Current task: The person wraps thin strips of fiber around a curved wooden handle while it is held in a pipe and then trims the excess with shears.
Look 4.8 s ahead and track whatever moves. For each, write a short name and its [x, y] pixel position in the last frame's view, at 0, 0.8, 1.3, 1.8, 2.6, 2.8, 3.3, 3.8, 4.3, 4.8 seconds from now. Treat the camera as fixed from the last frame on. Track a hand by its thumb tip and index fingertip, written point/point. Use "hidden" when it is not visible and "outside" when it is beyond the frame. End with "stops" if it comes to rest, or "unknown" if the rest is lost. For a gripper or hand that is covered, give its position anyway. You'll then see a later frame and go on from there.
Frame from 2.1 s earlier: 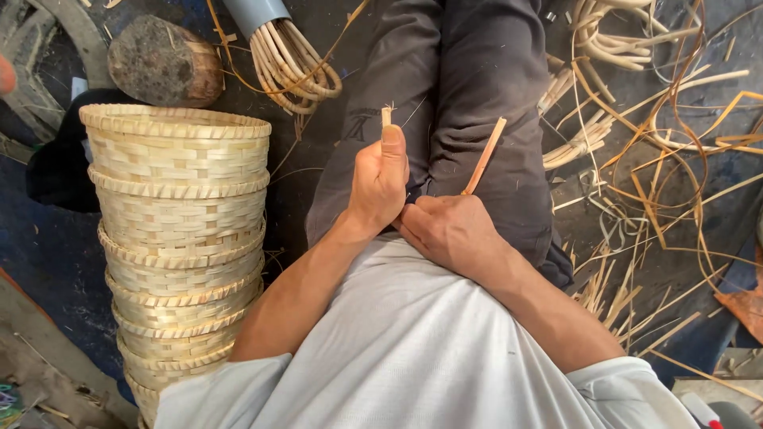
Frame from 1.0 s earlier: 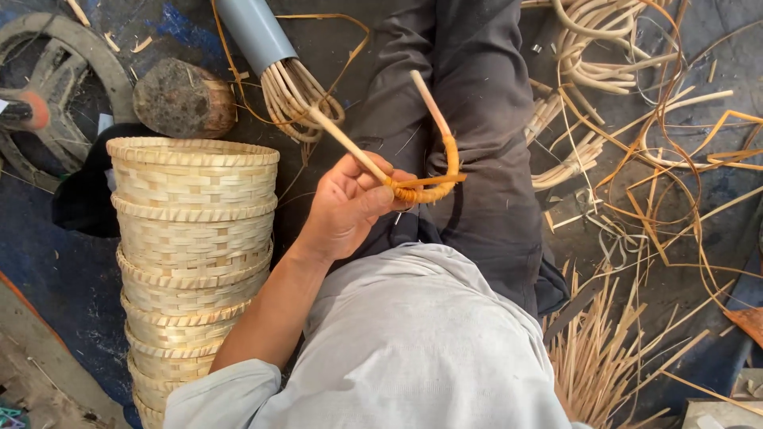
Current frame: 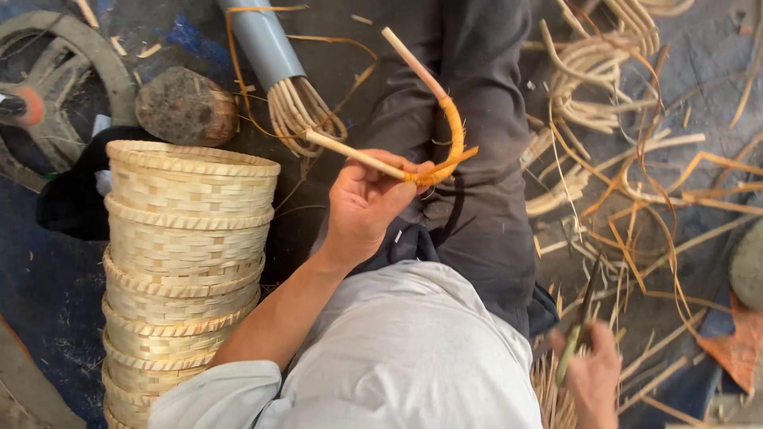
fiber-wrapped U-shaped handle: [444, 170] [482, 156] [457, 176] [491, 202] [388, 196] [392, 211] [432, 201] [442, 189] [409, 186] [397, 165]
green-handled shears: [579, 324] [505, 231] [562, 283] hidden hidden hidden hidden hidden hidden hidden
thin orange fiber strip: [355, 81] [355, 81] [355, 81] [355, 81] [355, 81] [355, 81] [357, 66] outside outside [704, 132]
left hand: [408, 187]/[402, 163] [445, 184]/[440, 161] [404, 182]/[404, 160] [441, 220]/[446, 197] [342, 217]/[338, 126] [352, 226]/[346, 120] [349, 117]/[320, 90] outside outside [238, 45]/[161, 46]
right hand: [548, 334]/[570, 322] [490, 271]/[543, 261] [547, 300]/[569, 300] [517, 231]/[571, 166] [393, 239]/[385, 202] [390, 255]/[415, 160] [436, 204]/[456, 137] [433, 217]/[452, 144] [393, 218]/[415, 140] [382, 191]/[410, 112]

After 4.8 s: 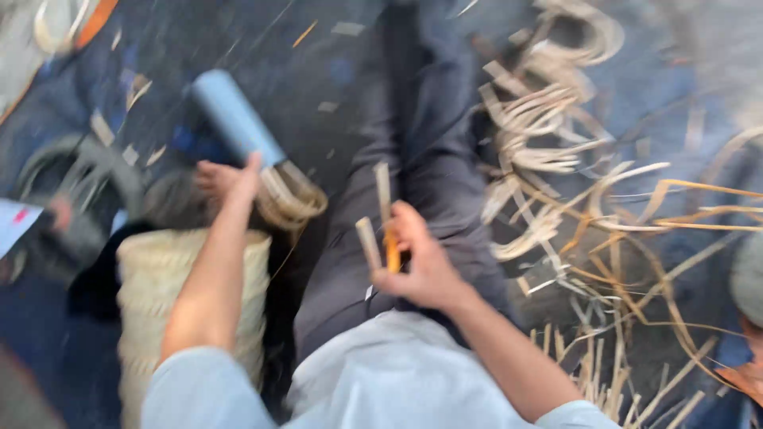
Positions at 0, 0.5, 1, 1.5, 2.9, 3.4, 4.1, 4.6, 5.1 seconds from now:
fiber-wrapped U-shaped handle: [391, 253] [371, 256] [322, 220] [325, 211] [338, 206] [338, 209] [337, 198] [332, 211] [303, 233]
gray plastic pipe: [238, 119] [235, 132] [213, 88] [203, 91] [211, 109] [213, 116] [161, 97] [168, 114] [225, 101]
bunch of curved rattan handles: [291, 197] [297, 206] [314, 187] [314, 179] [318, 184] [319, 187] [311, 179] [306, 188] [285, 206]
left hand: [260, 153]/[200, 161] [278, 160]/[254, 178] [269, 151]/[259, 143] [274, 150]/[257, 143] [277, 162]/[262, 152] [279, 165]/[270, 152] [237, 152]/[239, 135] [238, 158]/[227, 142] [259, 159]/[234, 115]
right hand: [378, 278]/[400, 204] [361, 277]/[382, 208] [320, 224]/[342, 177] [325, 215]/[335, 174] [333, 212]/[346, 168] [334, 213]/[346, 167] [398, 169]/[395, 148] [381, 186]/[379, 164] [400, 171]/[401, 148]

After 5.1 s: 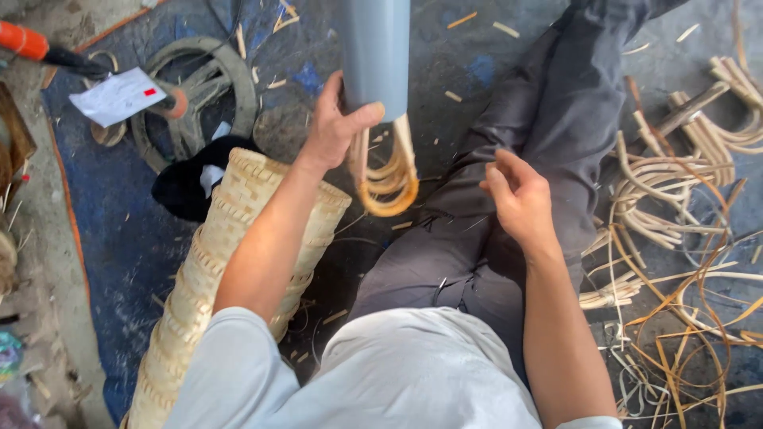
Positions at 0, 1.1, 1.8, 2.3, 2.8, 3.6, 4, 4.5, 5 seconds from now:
fiber-wrapped U-shaped handle: [389, 195] [303, 14] [429, 62] [450, 54] [434, 67] [451, 62] stops
gray plastic pipe: [376, 50] [378, 176] [334, 151] [381, 148] [368, 155] [396, 150] stops
bunch of curved rattan handles: [384, 164] [314, 50] [415, 85] [445, 75] [431, 87] [447, 83] stops
long orange fiber strip: hidden hidden hidden [688, 332] [677, 322] [578, 284] [561, 280] [560, 278] [522, 270]
left hand: [378, 114]/[364, 70] [367, 128]/[351, 119] [364, 145]/[365, 105] [402, 131]/[399, 101] [391, 132]/[372, 101] [546, 292]/[559, 284] [404, 111]/[409, 109] [527, 228]/[529, 222] [463, 184]/[467, 183]
right hand: [492, 171]/[497, 152] [393, 252]/[418, 182] [607, 247]/[611, 234] [630, 338]/[653, 336] [652, 314]/[670, 313] [575, 331]/[582, 328] [674, 405]/[683, 402] [683, 389]/[750, 365] [581, 360]/[576, 355]

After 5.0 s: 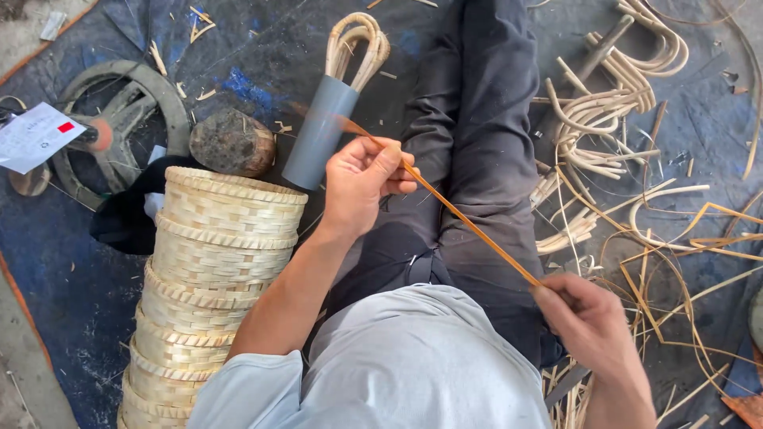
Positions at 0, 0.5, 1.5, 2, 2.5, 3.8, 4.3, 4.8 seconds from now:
long orange fiber strip: [465, 220] [486, 229] [480, 174] [495, 213] [495, 207] [555, 266] [525, 209] [570, 246]
bare U-shaped rattan handle: [638, 220] [638, 220] [638, 220] [638, 220] [638, 220] [638, 220] [638, 220] [640, 202]
left hand: [392, 149]/[397, 148] [384, 141]/[392, 145] [309, 112]/[311, 108] [469, 181]/[473, 180] [377, 127]/[381, 122] [385, 112]/[386, 114] [522, 275]/[525, 272] [516, 249]/[514, 245]
right hand: [540, 293]/[536, 290] [594, 317]/[592, 314] [609, 247]/[618, 240] [537, 261]/[539, 252] [651, 307]/[650, 299] outside [517, 218]/[544, 172] [624, 209]/[637, 207]

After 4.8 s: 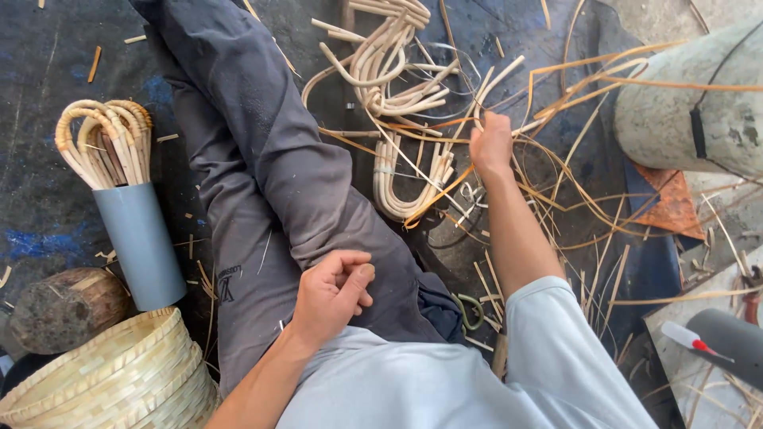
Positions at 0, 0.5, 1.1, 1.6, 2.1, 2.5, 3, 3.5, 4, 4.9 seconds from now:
long orange fiber strip: [447, 191] [431, 142] [318, 345] [379, 346] [322, 308] [308, 351] [295, 345] [297, 302] [290, 337] [316, 295]
bare U-shaped rattan handle: [482, 114] [480, 152] [199, 347] [210, 360] [218, 398] [250, 419] [267, 399] [248, 373] [256, 385] [256, 354]
left hand: [368, 270]/[369, 260] [367, 261]/[372, 254] [208, 315]/[216, 289] [216, 316]/[221, 296] [234, 354]/[231, 347] [267, 369]/[255, 344] [259, 357]/[270, 357] [256, 342]/[248, 335] [269, 359]/[261, 338] [251, 347]/[245, 335]
right hand: [473, 129]/[482, 121] [485, 169]/[486, 155] [366, 338]/[356, 318] [306, 415]/[260, 373] [359, 329]/[346, 326] [344, 344]/[328, 337] [319, 340]/[303, 333] [321, 312]/[309, 298] [322, 330]/[301, 327] [357, 278]/[342, 271]

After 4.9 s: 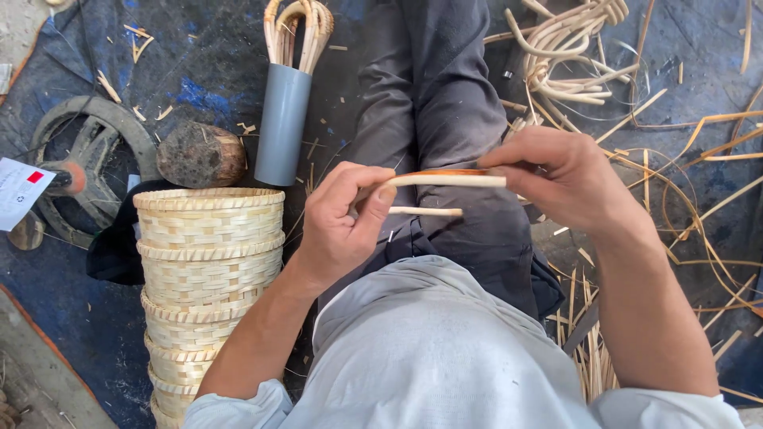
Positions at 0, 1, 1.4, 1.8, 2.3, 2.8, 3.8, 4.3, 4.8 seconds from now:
long orange fiber strip: [459, 172] [467, 186] [447, 198] [446, 194] [428, 197] [434, 205] [468, 184] [506, 151] [465, 199]
bare U-shaped rattan handle: [405, 188] [426, 177] [416, 176] [421, 181] [424, 180] [416, 181] [445, 197] [433, 180] [391, 172]
left hand: [392, 189]/[391, 177] [411, 183]/[414, 174] [405, 181]/[408, 172] [406, 188]/[407, 181] [409, 187]/[410, 182] [406, 183]/[404, 179] [427, 208]/[430, 200] [413, 187]/[412, 182] [384, 170]/[385, 166]
right hand: [494, 177]/[483, 166] [473, 196]/[480, 196] [457, 209]/[457, 201] [453, 205]/[453, 195] [433, 209]/[436, 208] [458, 221]/[439, 195] [433, 167]/[431, 172] [451, 164]/[445, 172] [516, 199]/[515, 188]

